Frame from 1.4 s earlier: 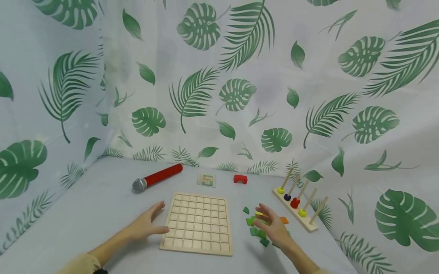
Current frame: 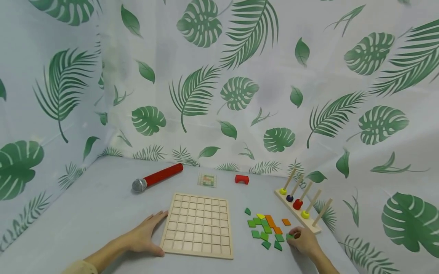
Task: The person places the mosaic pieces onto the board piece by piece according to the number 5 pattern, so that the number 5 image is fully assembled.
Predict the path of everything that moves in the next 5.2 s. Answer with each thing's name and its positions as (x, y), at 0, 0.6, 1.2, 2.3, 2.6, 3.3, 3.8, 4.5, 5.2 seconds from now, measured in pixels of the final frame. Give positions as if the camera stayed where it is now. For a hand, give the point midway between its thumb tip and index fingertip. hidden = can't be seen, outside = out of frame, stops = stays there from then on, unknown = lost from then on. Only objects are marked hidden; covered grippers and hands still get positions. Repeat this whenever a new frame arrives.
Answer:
green square tile: (290, 237) (276, 220) (226, 207) (216, 207) stops
light green square tile: (257, 221) (257, 221) (257, 221) (257, 221) (257, 221) (257, 221) (257, 221) (255, 211) (230, 204)
right hand: (296, 237) (281, 220) (232, 208) (222, 208) (230, 203) (268, 210) (267, 220) (262, 211) (238, 205)

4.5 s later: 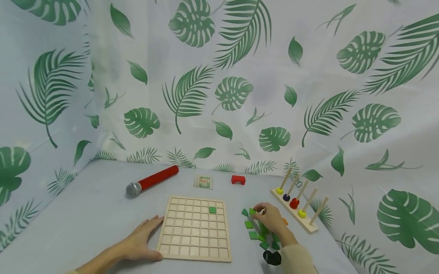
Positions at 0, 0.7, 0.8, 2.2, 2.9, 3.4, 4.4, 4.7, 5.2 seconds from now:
light green square tile: (252, 212) (227, 205) (224, 205) (205, 209) stops
right hand: (259, 212) (235, 206) (232, 205) (213, 208) (217, 204) (246, 202) (282, 215) (269, 214) (253, 223)

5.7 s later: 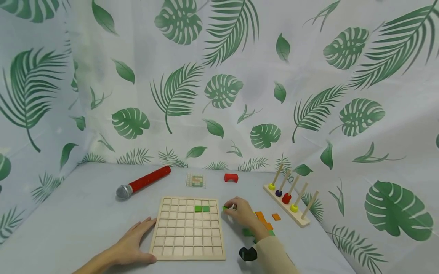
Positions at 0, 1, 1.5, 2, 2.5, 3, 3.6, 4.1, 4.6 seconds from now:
light green square tile: (225, 209) (189, 205) stops
right hand: (231, 208) (194, 205) (195, 206) (196, 207) (210, 200) (243, 204) (245, 210) (241, 210) (239, 206)

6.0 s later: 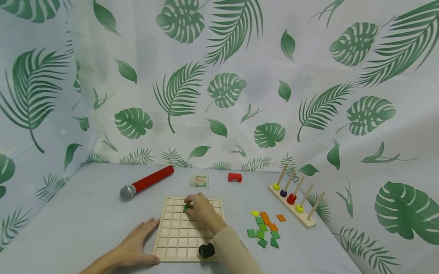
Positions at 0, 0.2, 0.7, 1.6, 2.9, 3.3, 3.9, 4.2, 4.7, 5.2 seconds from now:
orange square tile: (281, 218) (281, 218) (281, 218) (281, 218) (279, 213) (257, 202) (218, 204) (203, 206) (188, 210) (185, 215)
right hand: (193, 206) (193, 206) (192, 206) (251, 199) (285, 214) (264, 202) (226, 203) (211, 206) (196, 210) (194, 214)

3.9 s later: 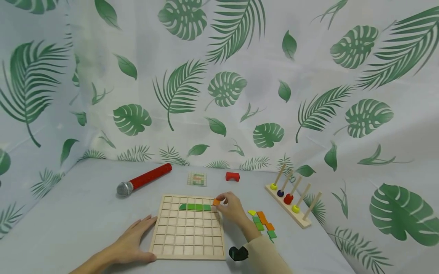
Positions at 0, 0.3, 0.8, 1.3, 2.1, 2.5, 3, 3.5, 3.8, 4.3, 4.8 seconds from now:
orange square tile: (216, 202) (201, 205) (186, 209) (183, 214) stops
right hand: (224, 202) (208, 205) (194, 209) (191, 213) (191, 213) (206, 205) (238, 200) (268, 207) (274, 211) (268, 214) (270, 213)

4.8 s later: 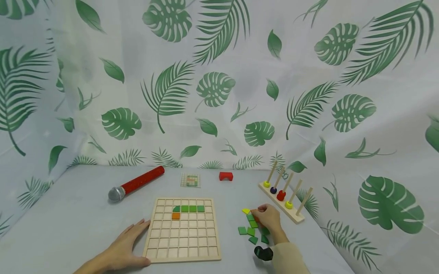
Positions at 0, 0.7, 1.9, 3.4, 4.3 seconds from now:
orange square tile: (254, 212) (250, 213) (221, 205) (174, 222) (175, 223)
right hand: (263, 211) (259, 212) (227, 204) (181, 222) (213, 205)

